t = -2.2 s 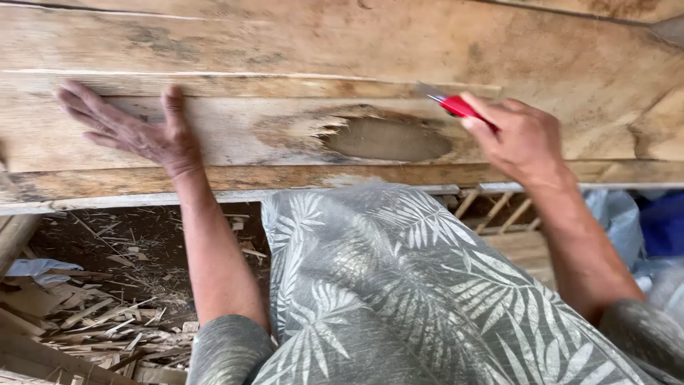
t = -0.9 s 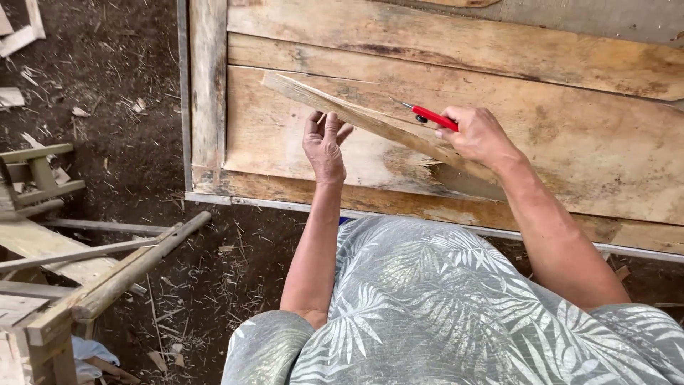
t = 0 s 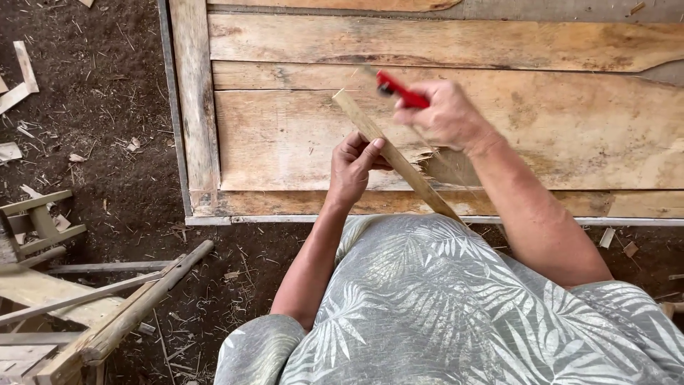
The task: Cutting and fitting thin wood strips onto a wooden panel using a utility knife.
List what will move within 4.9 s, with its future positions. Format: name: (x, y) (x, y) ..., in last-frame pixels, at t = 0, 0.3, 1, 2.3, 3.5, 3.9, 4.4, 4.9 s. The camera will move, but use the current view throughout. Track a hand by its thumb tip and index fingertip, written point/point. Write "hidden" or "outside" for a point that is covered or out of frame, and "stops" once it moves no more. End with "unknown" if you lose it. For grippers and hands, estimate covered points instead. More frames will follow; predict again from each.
red utility knife: (398, 89) (496, 48) (632, 153) (373, 123) (352, 112) (358, 111) (363, 110) (371, 109)
long thin wood strip: (411, 174) (409, 157) (404, 109) (377, 124) (373, 130) stops
narrow wood offcut: (415, 130) (507, 101) (557, 240) hidden hidden hidden hidden hidden
left hand: (380, 141)/(379, 145) (339, 122)/(345, 122) (266, 102)/(272, 108) (358, 148)/(340, 123) (357, 154)/(340, 129) stops
right hand: (388, 129)/(395, 120) (488, 79)/(495, 78) (612, 166)/(620, 160) (381, 127)/(373, 124) (360, 109)/(355, 112) (367, 108)/(360, 110) (371, 108)/(366, 108) (378, 106)/(374, 108)

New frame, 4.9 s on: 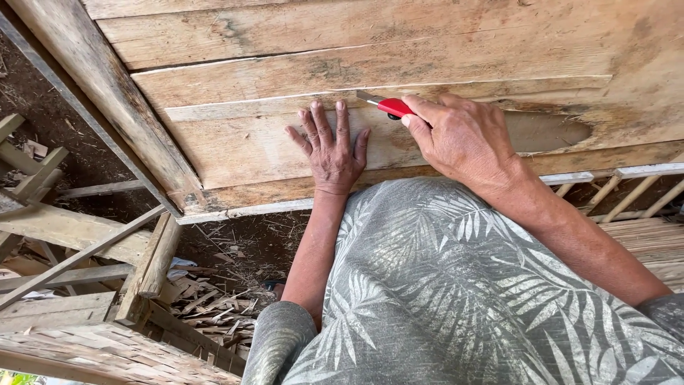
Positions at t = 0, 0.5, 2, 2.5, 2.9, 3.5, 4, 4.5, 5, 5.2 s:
red utility knife: (395, 107) (412, 106) (478, 101) (472, 107) (462, 104) (469, 103) (485, 102) (509, 97) (530, 104) (512, 112)
long thin wood strip: (390, 96) (387, 97) (380, 101) (381, 99) (380, 99) (380, 99) (380, 99) (374, 100) (378, 97) (382, 100)
right hand: (408, 113)/(399, 94) (427, 113)/(417, 94) (494, 114)/(492, 87) (489, 118)/(478, 100) (480, 112)/(470, 92) (485, 111)/(475, 93) (503, 111)/(493, 94) (530, 106)/(517, 84) (542, 116)/(545, 92) (508, 126)/(513, 98)

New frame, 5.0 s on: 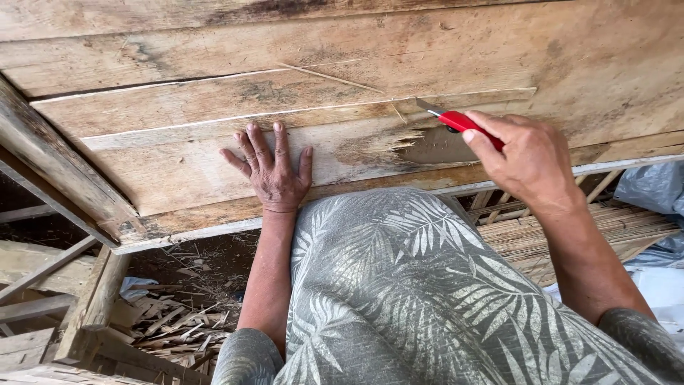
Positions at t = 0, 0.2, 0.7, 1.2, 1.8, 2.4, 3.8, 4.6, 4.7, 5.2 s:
red utility knife: (458, 122) (444, 129) (431, 90) (442, 97) (443, 135) (431, 129) (453, 126) (465, 128) (466, 126) (483, 125)
long thin wood strip: (318, 114) (321, 118) (326, 104) (319, 100) (305, 104) (313, 103) (305, 106) stops
left hand: (309, 147)/(278, 124) (310, 150)/(280, 125) (308, 139)/(277, 114) (296, 139)/(245, 135) (379, 132)/(373, 105) (379, 132)/(380, 111) stops
right hand: (469, 134)/(471, 110) (441, 143)/(444, 115) (437, 107)/(445, 91) (442, 132)/(444, 122) (459, 153)/(447, 132) (442, 138)/(432, 117) (468, 136)/(458, 120) (479, 135)/(469, 119) (479, 133)/(469, 117) (497, 135)/(487, 119)

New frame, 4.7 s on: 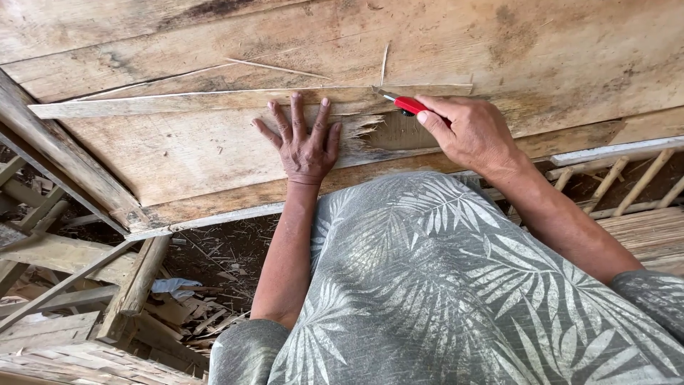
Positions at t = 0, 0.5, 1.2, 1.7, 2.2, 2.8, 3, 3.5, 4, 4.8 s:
red utility knife: (410, 106) (432, 104) (495, 105) (476, 99) (389, 37) (613, 26) (613, 73) (341, 146) (384, 142) (503, 89)
long thin wood strip: (259, 98) (256, 99) (257, 98) (262, 94) (228, 89) (249, 147) (229, 37) (59, 104) (161, 85) (260, 53)
left hand: (335, 122)/(329, 98) (336, 123)/(329, 99) (336, 121)/(326, 98) (340, 119)/(305, 91) (309, 99)/(299, 76) (274, 133)/(288, 143) (213, 169)/(215, 165) outside (109, 62)/(91, 42) (164, 23)/outside
right hand: (421, 112)/(415, 97) (445, 112)/(437, 98) (505, 115)/(505, 97) (471, 106)/(479, 96) (394, 59)/(404, 49) (575, 52)/(576, 53) (545, 81)/(570, 79) (317, 171)/(319, 163) (363, 169)/(365, 146) (481, 118)/(495, 79)

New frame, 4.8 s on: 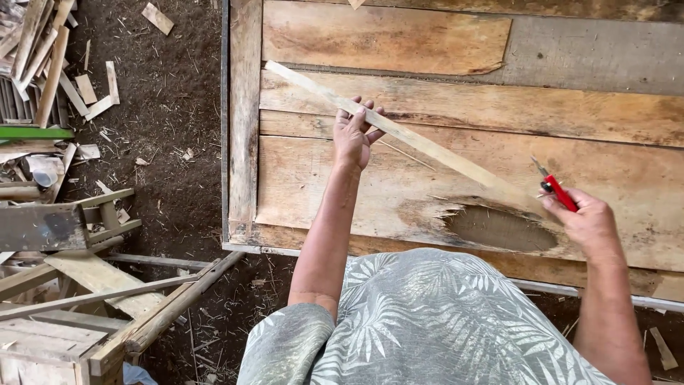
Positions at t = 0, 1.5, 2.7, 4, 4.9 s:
red utility knife: (558, 190) (555, 74) (543, 80) (522, 101) (537, 175)
long thin wood strip: (406, 136) (414, 78) (403, 72) (395, 74) (387, 140)
left hand: (362, 109)/(357, 99) (298, 66)/(278, 58) (309, 63)/(277, 55) (299, 62)/(277, 55) (309, 119)/(289, 107)
right hand: (543, 206)/(551, 186) (542, 88)/(549, 76) (535, 82)/(543, 76) (544, 95)/(525, 84) (529, 179)/(528, 175)

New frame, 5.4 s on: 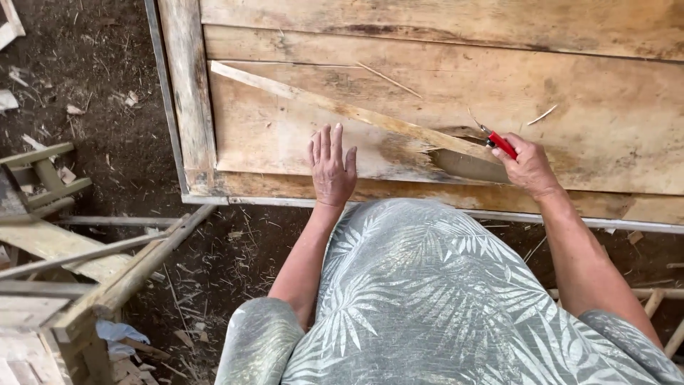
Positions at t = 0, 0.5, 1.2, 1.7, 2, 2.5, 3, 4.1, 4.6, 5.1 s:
red utility knife: (499, 142) (492, 136) (416, 106) (287, 101) (282, 102) (282, 104) (282, 103) (300, 105) (310, 104) (323, 104)
long thin wood strip: (358, 114) (366, 136) (365, 109) stops
left hand: (355, 147)/(340, 125) (353, 144)/(337, 125) (360, 130)/(336, 110) (354, 138)/(337, 116) (352, 137)/(336, 117) (355, 140)/(337, 122) (354, 136)/(334, 117) (346, 138)/(328, 124) (345, 136)/(334, 122) (344, 132)/(336, 122)
right hand: (490, 149)/(491, 143) (490, 143)/(492, 139) (413, 121)/(407, 100) (300, 108)/(290, 97) (294, 108)/(286, 97) (293, 110)/(285, 97) (293, 110)/(287, 99) (314, 110)/(308, 98) (323, 107)/(317, 97) (336, 109)/(331, 97)

